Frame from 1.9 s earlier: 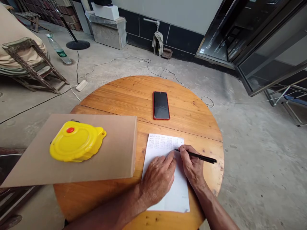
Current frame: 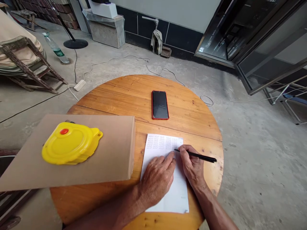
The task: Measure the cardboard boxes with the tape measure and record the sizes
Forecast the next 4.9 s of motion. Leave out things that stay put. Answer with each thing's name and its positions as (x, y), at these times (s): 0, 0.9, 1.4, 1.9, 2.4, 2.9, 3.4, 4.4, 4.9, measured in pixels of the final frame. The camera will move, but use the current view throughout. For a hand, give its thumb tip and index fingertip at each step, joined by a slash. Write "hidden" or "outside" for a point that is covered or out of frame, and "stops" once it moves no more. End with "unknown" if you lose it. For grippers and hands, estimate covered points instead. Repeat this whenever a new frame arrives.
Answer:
black pen: (196, 155) (199, 155) (198, 155) (201, 155) (199, 155) (199, 155) (188, 160) (152, 216) (152, 216)
yellow tape measure: (71, 143) (71, 143) (71, 143) (71, 143) (71, 143) (71, 143) (71, 143) (65, 142) (219, 173)
left hand: (170, 168)/(176, 160) (170, 169)/(176, 159) (170, 169)/(176, 160) (169, 169)/(177, 159) (169, 169)/(177, 159) (169, 169)/(177, 159) (170, 169)/(177, 163) outside outside/(7, 147)
right hand: (183, 148)/(179, 152) (184, 148)/(181, 152) (184, 148)/(180, 152) (186, 147)/(183, 152) (185, 148)/(182, 152) (186, 148)/(183, 153) (181, 148)/(176, 142) (47, 169)/(59, 123) unknown

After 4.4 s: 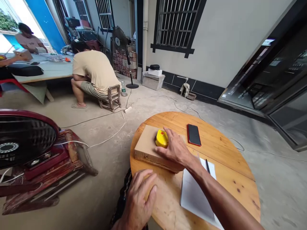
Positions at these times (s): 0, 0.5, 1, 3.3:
yellow tape measure: (162, 139) (240, 163) (202, 166) (235, 195)
brown cardboard box: (156, 150) (156, 150) (161, 150) (160, 160)
left hand: (150, 185)/(156, 176) (139, 143)/(132, 135) (142, 158)/(139, 144) (132, 159)/(127, 148)
right hand: (158, 147)/(162, 130) (256, 160)/(237, 152) (212, 165)/(204, 158) (246, 210)/(213, 184)

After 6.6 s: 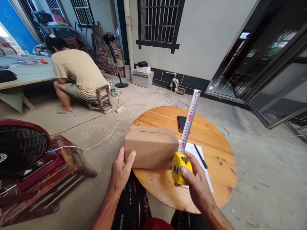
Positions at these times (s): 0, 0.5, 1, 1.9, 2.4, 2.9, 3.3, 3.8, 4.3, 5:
black pen: (201, 156) (201, 156) (201, 156) (201, 156) hidden hidden hidden hidden hidden (208, 156)
yellow tape measure: (181, 169) (177, 186) (156, 214) (181, 219) (193, 206) (179, 204) (170, 203) (161, 142) (156, 126) (156, 126)
brown cardboard box: hidden (152, 150) (154, 151) (152, 140) (153, 135) stops
right hand: (181, 166)/(180, 153) (179, 167)/(167, 164) (164, 199)/(153, 199) outside/(167, 200) (201, 216)/(182, 191) unknown

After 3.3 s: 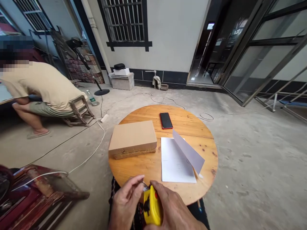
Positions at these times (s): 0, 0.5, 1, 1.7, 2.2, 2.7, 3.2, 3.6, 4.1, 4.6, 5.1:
black pen: hidden hidden hidden (185, 146) (178, 141) (201, 148) (211, 154) (188, 143) (187, 141) (185, 142) (174, 135)
yellow tape measure: (152, 206) (137, 146) (132, 130) stops
left hand: (142, 184)/(142, 178) (125, 185)/(129, 176) (145, 191)/(146, 187) (170, 172)/(173, 168) (167, 175)/(171, 167) (169, 175)/(171, 168) (173, 175)/(174, 166) (176, 173)/(176, 163) (171, 166)/(172, 159) stops
right hand: outside/(147, 186) (137, 156)/(133, 140) (151, 129)/(151, 121) (188, 161)/(183, 158) (181, 146)/(179, 147) (210, 150)/(202, 150) (218, 159)/(213, 158) (188, 145)/(187, 147) (195, 141)/(188, 143) (184, 147)/(180, 145) (171, 135)/(171, 136)

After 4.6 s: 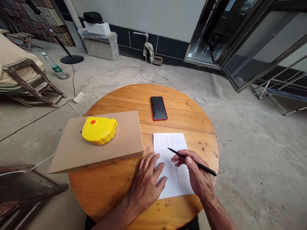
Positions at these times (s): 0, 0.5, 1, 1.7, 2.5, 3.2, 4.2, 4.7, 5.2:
black pen: (192, 162) (174, 140) (177, 154) (165, 139) (173, 156) stops
left hand: (162, 174)/(165, 166) (162, 175)/(164, 165) (161, 174)/(163, 160) (160, 172)/(162, 163) (159, 171)/(163, 156) stops
right hand: (186, 158)/(179, 153) (166, 135)/(165, 135) (164, 148)/(164, 153) (156, 136)/(155, 134) (161, 150)/(160, 153) (160, 148)/(158, 153) (159, 148)/(157, 153) (159, 149)/(158, 154) (160, 148)/(159, 152)

